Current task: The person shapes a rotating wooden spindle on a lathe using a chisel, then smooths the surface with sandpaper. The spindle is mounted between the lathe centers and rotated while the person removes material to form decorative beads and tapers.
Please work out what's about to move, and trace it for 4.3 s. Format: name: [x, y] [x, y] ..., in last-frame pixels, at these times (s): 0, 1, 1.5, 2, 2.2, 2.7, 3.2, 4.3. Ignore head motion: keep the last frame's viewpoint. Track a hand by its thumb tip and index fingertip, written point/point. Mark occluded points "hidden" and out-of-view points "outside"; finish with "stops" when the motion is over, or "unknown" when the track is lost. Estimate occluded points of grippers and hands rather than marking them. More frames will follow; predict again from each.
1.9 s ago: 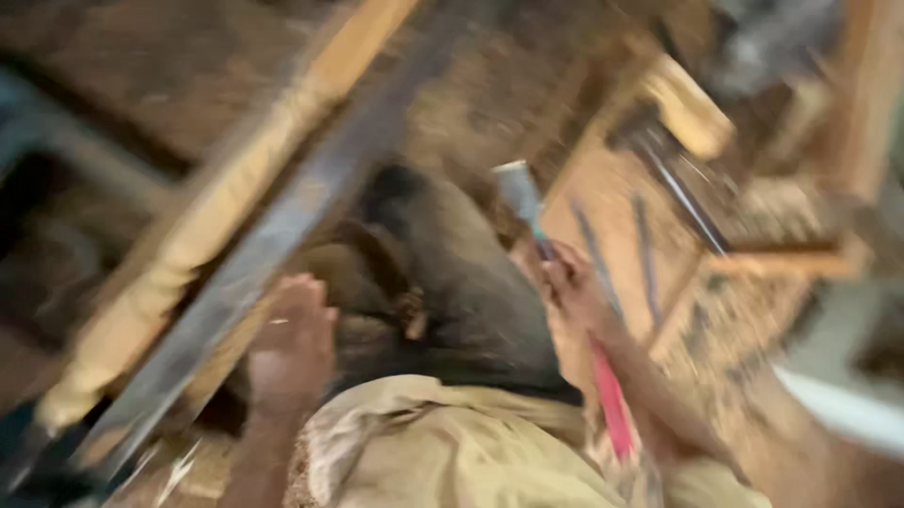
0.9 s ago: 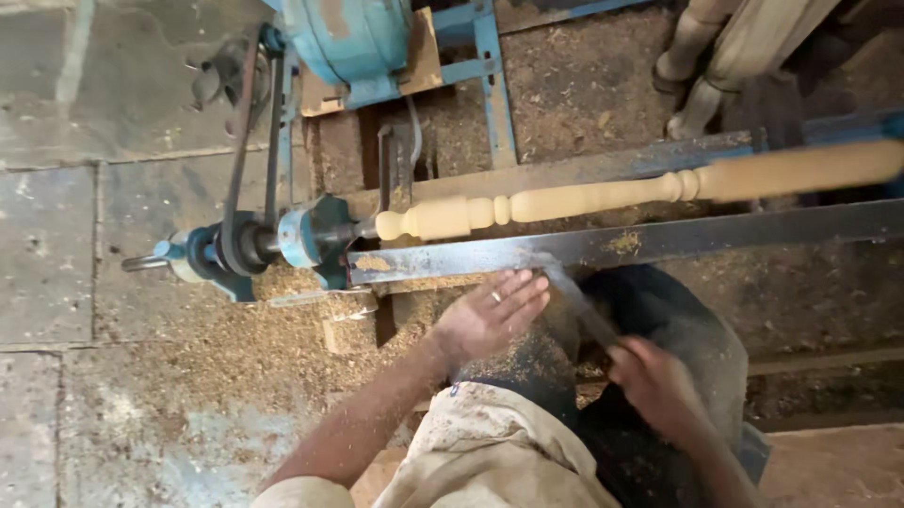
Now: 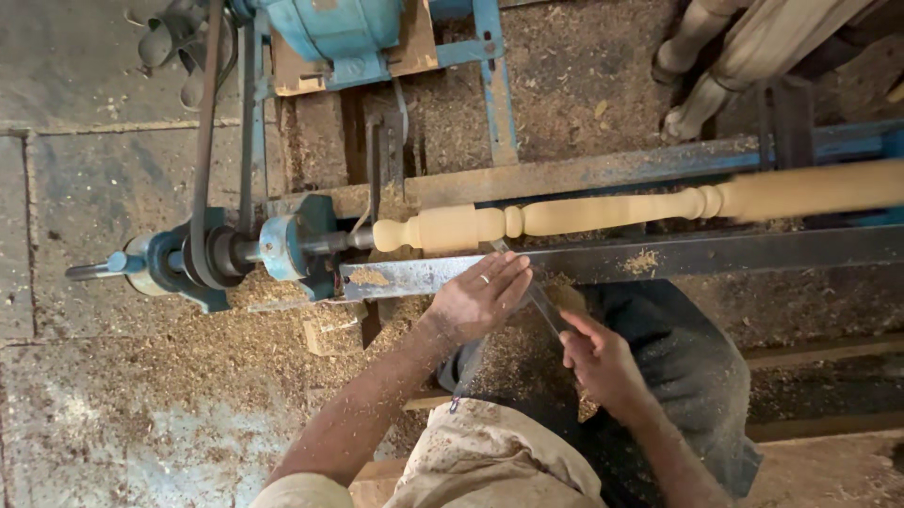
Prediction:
wide flat chisel with blue blade: hidden hidden [694, 491] [769, 498] [714, 434] [659, 342] [663, 326] [601, 329]
narrow chisel with red handle: [557, 322] [633, 352] outside outside outside stops
left hand: [507, 298]/[525, 271] [575, 310]/[596, 281] [595, 206]/[566, 186] [652, 302]/[663, 253] [616, 356]/[635, 323] [600, 314]/[634, 282] [612, 291]/[642, 259] [560, 289]/[582, 264]
right hand: [563, 339]/[560, 315] [631, 374]/[646, 350] outside [748, 507]/[774, 481] [698, 427]/[721, 392] [673, 370]/[670, 332] [673, 353]/[672, 314] [599, 359]/[607, 322]

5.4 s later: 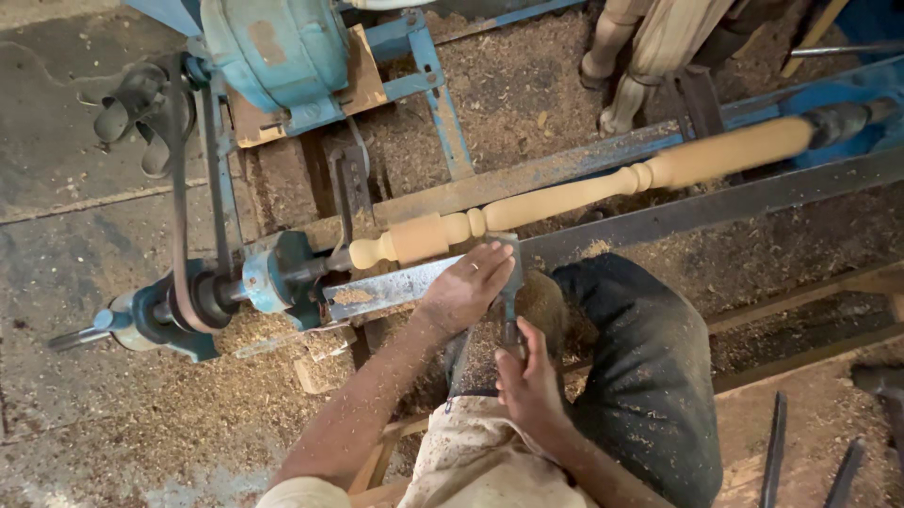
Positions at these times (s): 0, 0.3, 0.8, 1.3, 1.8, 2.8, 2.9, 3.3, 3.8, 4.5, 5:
wide flat chisel with blue blade: [510, 327] [491, 323] [574, 330] [566, 320] [568, 317] [593, 307] [597, 305] [609, 299] [617, 297] [623, 296] [628, 293]
left hand: [493, 286]/[509, 257] [488, 284]/[503, 256] [532, 294]/[537, 262] [535, 289]/[559, 261] [537, 290]/[559, 260] [557, 281]/[582, 251] [562, 277]/[587, 248] [570, 271]/[597, 241] [574, 270]/[601, 240] [582, 268]/[605, 237] [587, 266]/[608, 235]
right hand: [498, 357]/[513, 328] [474, 351]/[494, 322] [596, 349]/[569, 333] [558, 352]/[557, 327] [559, 351]/[560, 325] [584, 342]/[580, 320] [586, 345]/[582, 321] [594, 339]/[589, 316] [602, 334]/[597, 311] [606, 334]/[603, 309] [611, 328]/[607, 308]

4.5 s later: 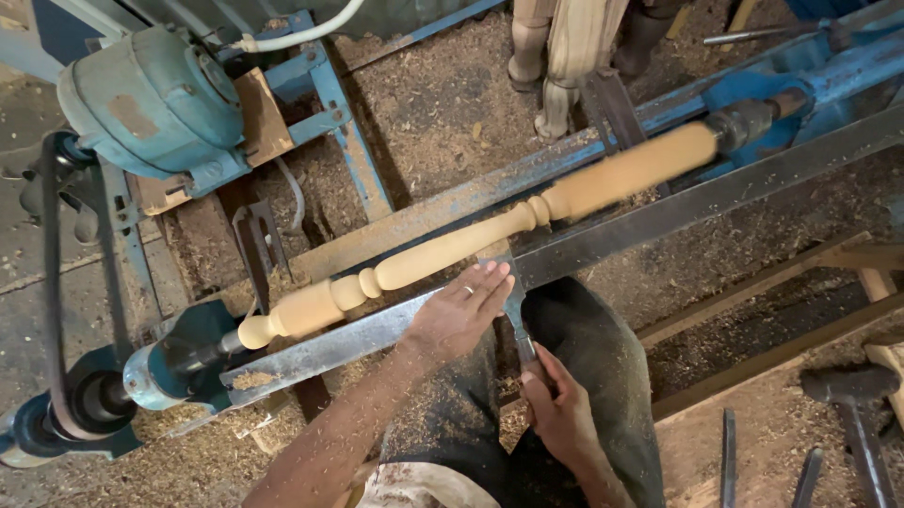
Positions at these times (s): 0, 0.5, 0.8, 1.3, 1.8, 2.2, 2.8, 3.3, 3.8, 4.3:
wide flat chisel with blue blade: [524, 346] [529, 342] [532, 342] [540, 338] outside [656, 484] stops
narrow round-nosed steel gouge: [808, 480] [808, 480] [808, 480] [808, 480] [808, 480] [742, 454] [637, 403] [508, 342] stops
left hand: [491, 311]/[509, 277] [496, 309]/[512, 274] [498, 307]/[514, 273] [507, 303]/[515, 259] [474, 203]/[457, 187] [407, 199]/[385, 194] [554, 340]/[558, 297] [484, 317]/[509, 287] [483, 316]/[508, 280] [482, 316]/[506, 280]
right hand: [526, 377]/[528, 345] [531, 369]/[534, 342] [530, 369]/[530, 341] [542, 368]/[535, 339] outside [700, 477]/[714, 464] [598, 416]/[599, 398] [504, 371]/[509, 334] [507, 367]/[515, 335] [514, 367]/[518, 334]

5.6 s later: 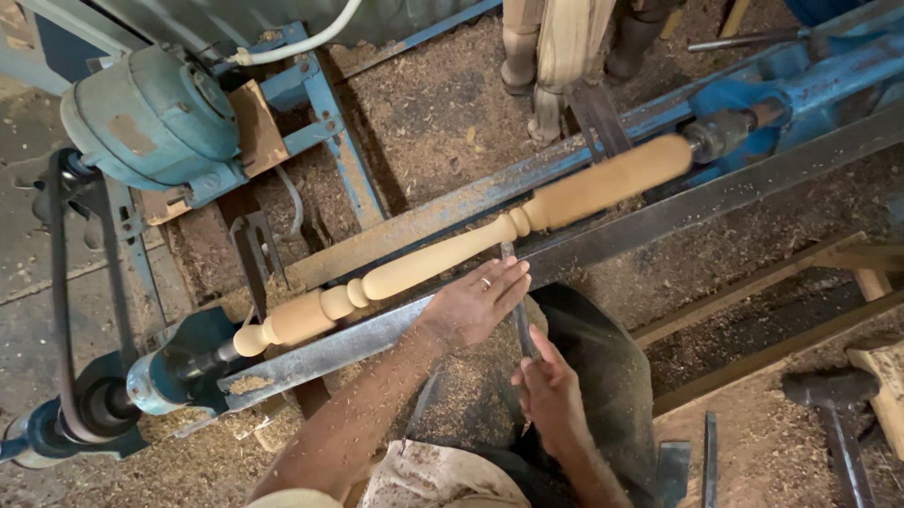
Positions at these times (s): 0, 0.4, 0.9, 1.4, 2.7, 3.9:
narrow round-nosed steel gouge: [525, 339] [522, 339] [531, 338] [523, 339] [547, 332] [522, 338]
right hand: [526, 364]/[531, 330] [522, 364]/[530, 330] [531, 362]/[536, 330] [523, 364]/[530, 331] [559, 354]/[548, 317] [523, 360]/[522, 328]

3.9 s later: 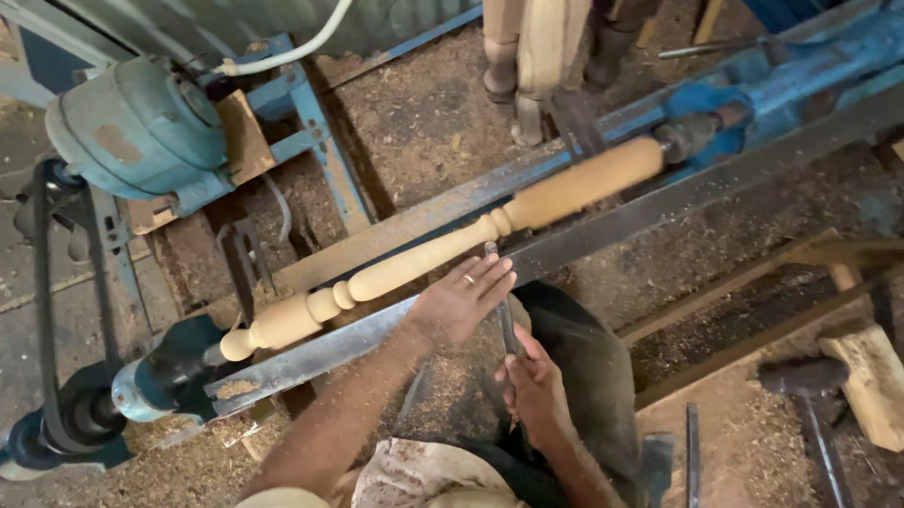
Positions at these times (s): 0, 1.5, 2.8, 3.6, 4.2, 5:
narrow chisel with red handle: [692, 463] [638, 359] [530, 302] [480, 321] [520, 309] [523, 309]
narrow round-nosed steel gouge: [510, 339] [736, 472] stops
left hand: [489, 310]/[509, 276] [491, 307]/[520, 286] [508, 298]/[510, 262] [497, 285]/[494, 264] [503, 290]/[503, 261] [508, 301]/[516, 267]
right hand: [511, 360]/[510, 330] [632, 395]/[629, 385] [529, 343]/[528, 314] [488, 361]/[501, 335] [530, 347]/[532, 320] [516, 352]/[509, 333]

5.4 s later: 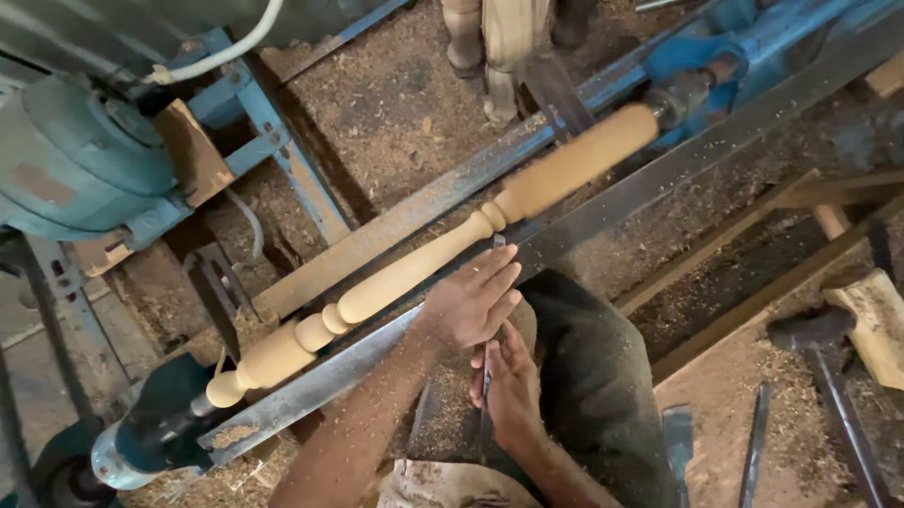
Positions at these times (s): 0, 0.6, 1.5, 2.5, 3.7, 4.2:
narrow chisel with red handle: [489, 360] [501, 348] [586, 293] [579, 292] [520, 349] [502, 359]
left hand: [514, 297]/[514, 266] [519, 306]/[514, 267] [540, 313]/[546, 262] [546, 305]/[547, 258] [533, 297]/[529, 271] [529, 298]/[525, 270]
right hand: [491, 343]/[488, 317] [506, 345]/[508, 311] [595, 303]/[571, 282] [590, 293]/[572, 278] [497, 349]/[505, 330] [509, 327]/[490, 329]

